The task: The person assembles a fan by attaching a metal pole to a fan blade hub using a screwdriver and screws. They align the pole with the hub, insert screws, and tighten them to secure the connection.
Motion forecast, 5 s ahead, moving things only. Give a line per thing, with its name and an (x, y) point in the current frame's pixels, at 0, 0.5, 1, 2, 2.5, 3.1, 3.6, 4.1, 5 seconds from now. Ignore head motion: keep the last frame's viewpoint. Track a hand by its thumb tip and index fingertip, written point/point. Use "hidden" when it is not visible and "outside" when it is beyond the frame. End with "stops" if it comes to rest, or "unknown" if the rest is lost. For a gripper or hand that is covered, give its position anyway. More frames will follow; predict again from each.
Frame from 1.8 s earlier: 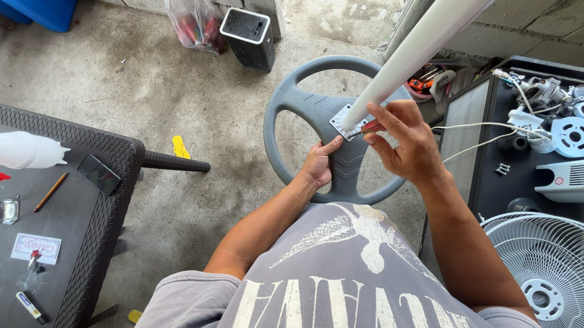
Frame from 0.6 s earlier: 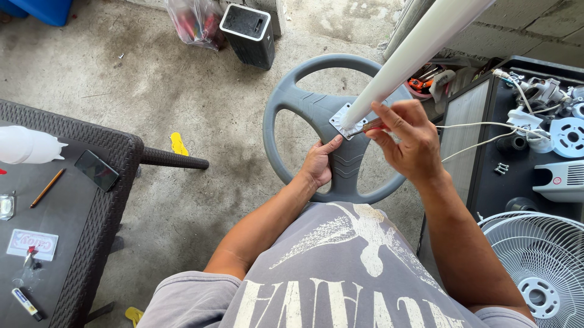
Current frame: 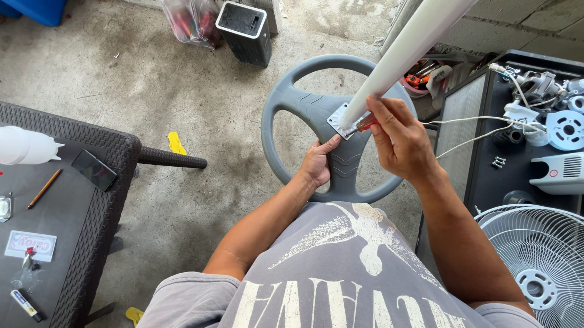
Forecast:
red-handled screwdriver: (367, 123) (365, 123) (366, 123) (369, 126) (376, 126) (370, 103) (369, 105) (368, 102) hidden
right hand: (371, 126)/(370, 102) (365, 121)/(365, 103) (362, 128)/(365, 103) (369, 127)/(367, 110) (366, 131)/(380, 116) (376, 115)/(377, 140) (380, 108)/(370, 129) (383, 100)/(377, 130) (368, 116)/(361, 130)

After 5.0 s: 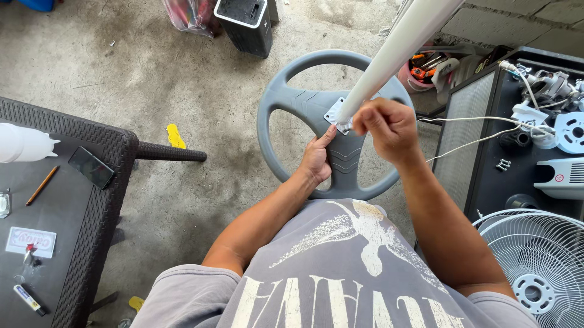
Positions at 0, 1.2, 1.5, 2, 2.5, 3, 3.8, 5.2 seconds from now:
gray round fan base with white pole: (339, 117) (333, 109) (332, 101) (298, 95) (313, 54) (314, 65) (323, 67) (515, 109)
red-handled screwdriver: hidden hidden hidden hidden (330, 66) (335, 85) (350, 83) outside
left hand: (332, 126)/(339, 126) (342, 126)/(340, 120) (328, 112)/(314, 105) (332, 103)/(323, 70) (329, 72)/(325, 58) (325, 94)/(325, 83) (329, 100)/(330, 95) outside/(579, 186)
right hand: (370, 108)/(363, 122) (375, 106)/(388, 83) (359, 105)/(369, 84) (316, 99)/(318, 92) (326, 77)/(323, 62) (334, 94)/(333, 88) (344, 93)/(346, 91) (561, 200)/(567, 211)

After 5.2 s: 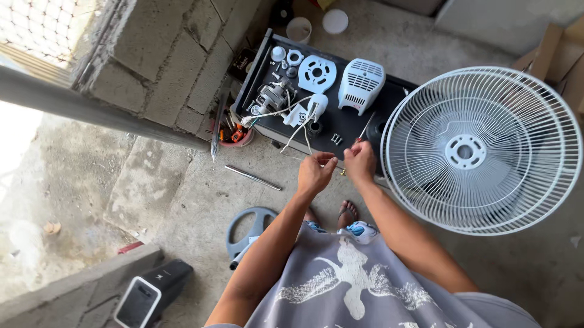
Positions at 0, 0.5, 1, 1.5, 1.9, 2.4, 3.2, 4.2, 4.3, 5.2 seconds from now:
red-handled screwdriver: (360, 137) (373, 131) (351, 148) (351, 148) (351, 148) (351, 148) (351, 148) (351, 148) (351, 148) hidden
small silver screw: (334, 138) (334, 138) (334, 138) (345, 148) (344, 139) (340, 127) (349, 126) (277, 194) (273, 205) (246, 244)
left hand: (336, 159)/(331, 156) (331, 158)/(329, 158) (327, 154)/(325, 154) (333, 141)/(332, 142) (346, 139)/(344, 133) (339, 124)/(341, 116) (337, 128)/(343, 121) (239, 260)/(238, 250) (238, 276)/(236, 267) (209, 322)/(210, 319)
right hand: (345, 150)/(355, 149) (357, 145)/(364, 141) (345, 152)/(355, 147) (344, 152)/(351, 141) (343, 151)/(348, 137) (352, 128)/(344, 131) (359, 130)/(359, 124) (249, 239)/(243, 238) (242, 256)/(238, 256) (207, 294)/(209, 292)

